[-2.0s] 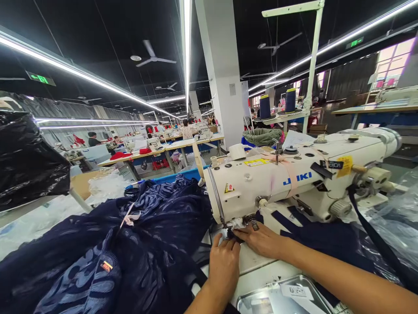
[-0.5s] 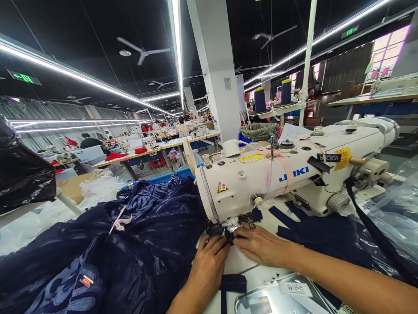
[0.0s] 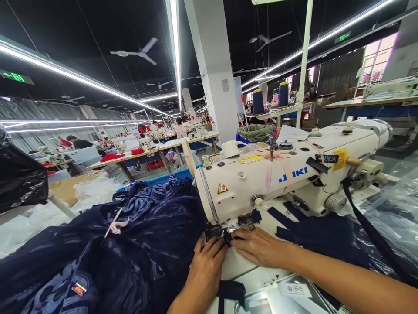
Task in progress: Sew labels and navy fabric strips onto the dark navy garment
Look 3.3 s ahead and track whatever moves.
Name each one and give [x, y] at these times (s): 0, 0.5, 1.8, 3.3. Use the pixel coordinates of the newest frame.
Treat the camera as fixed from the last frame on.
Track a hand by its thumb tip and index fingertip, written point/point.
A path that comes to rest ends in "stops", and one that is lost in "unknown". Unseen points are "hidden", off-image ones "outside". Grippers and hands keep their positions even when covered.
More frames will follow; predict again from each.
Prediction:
sheer navy garment piece: [205, 244] [204, 242] [205, 232] [218, 254]
navy fabric strip: [228, 236] [228, 236] [233, 237] [239, 226]
left hand: [216, 260]/[230, 247] [211, 256]/[227, 243] [237, 255]/[225, 232] [227, 267]/[223, 260]
right hand: [240, 250]/[234, 250] [238, 250]/[229, 241] [249, 245]/[246, 251] [250, 234]/[249, 232]

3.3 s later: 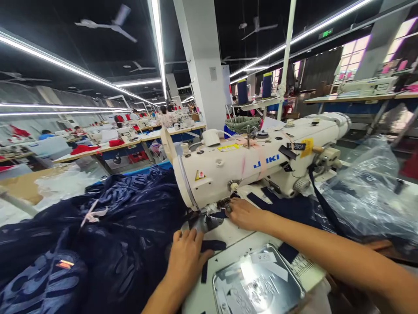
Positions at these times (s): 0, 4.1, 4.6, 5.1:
sheer navy garment piece: [199, 240] [197, 251] [191, 250] [188, 244]
left hand: [208, 250]/[204, 245] [215, 243]/[214, 247] [210, 246]/[211, 251] [213, 243]/[211, 245]

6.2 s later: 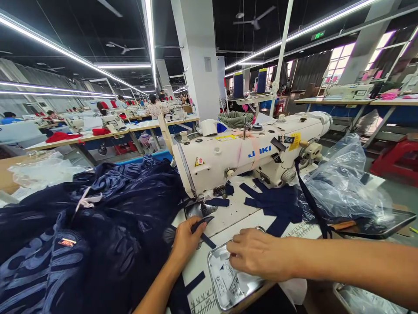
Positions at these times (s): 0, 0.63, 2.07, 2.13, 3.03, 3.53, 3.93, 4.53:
sheer navy garment piece: [186, 229] [182, 229] [179, 216] [179, 216] [182, 231] stops
single white label: hidden [208, 234] hidden hidden [203, 222] [202, 222] [202, 222] [204, 225]
navy fabric strip: hidden hidden [252, 195] [250, 192] [211, 221] [209, 221] [208, 222] [206, 224]
right hand: [247, 267]/[244, 267] [214, 225]/[216, 228] [238, 193]/[237, 190] [240, 190]/[238, 186] [212, 221]/[208, 214] [212, 216]/[212, 222] [211, 217]/[212, 223] [218, 231]/[211, 231]

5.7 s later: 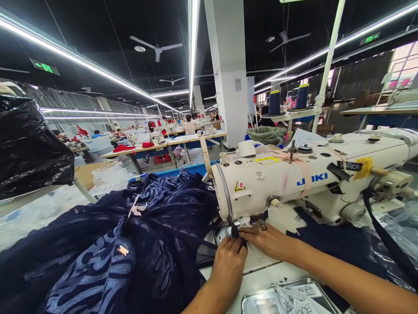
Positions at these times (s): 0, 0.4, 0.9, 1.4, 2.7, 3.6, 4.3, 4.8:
sheer navy garment piece: [210, 251] [210, 249] [213, 238] [216, 235] [216, 232] [216, 230] [215, 225] [216, 225]
left hand: [235, 251]/[245, 254] [235, 246]/[244, 250] [228, 248]/[239, 250] [222, 259]/[240, 245] [225, 255]/[239, 244] [223, 243]/[222, 233] [225, 238]/[230, 229] [226, 236]/[229, 231]
right hand: [251, 236]/[239, 237] [248, 234]/[239, 236] [248, 246]/[241, 240] [249, 246]/[237, 244] [248, 245]/[242, 245] [244, 240]/[239, 228] [257, 242]/[254, 248] [255, 245]/[251, 251]

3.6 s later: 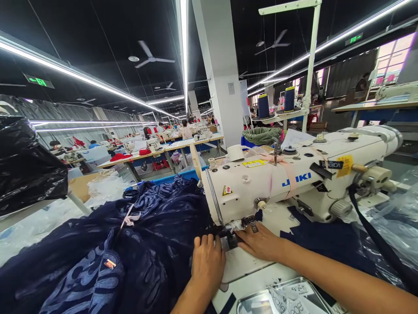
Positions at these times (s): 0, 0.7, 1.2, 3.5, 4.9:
tied bundle of navy garments: [121, 247] [121, 247] [121, 247] [121, 247] [123, 280]
left hand: [219, 248]/[218, 239] [221, 243]/[226, 234] [222, 241]/[225, 235] unknown
right hand: [240, 244]/[235, 232] [253, 245]/[249, 251] [251, 249]/[247, 254] unknown

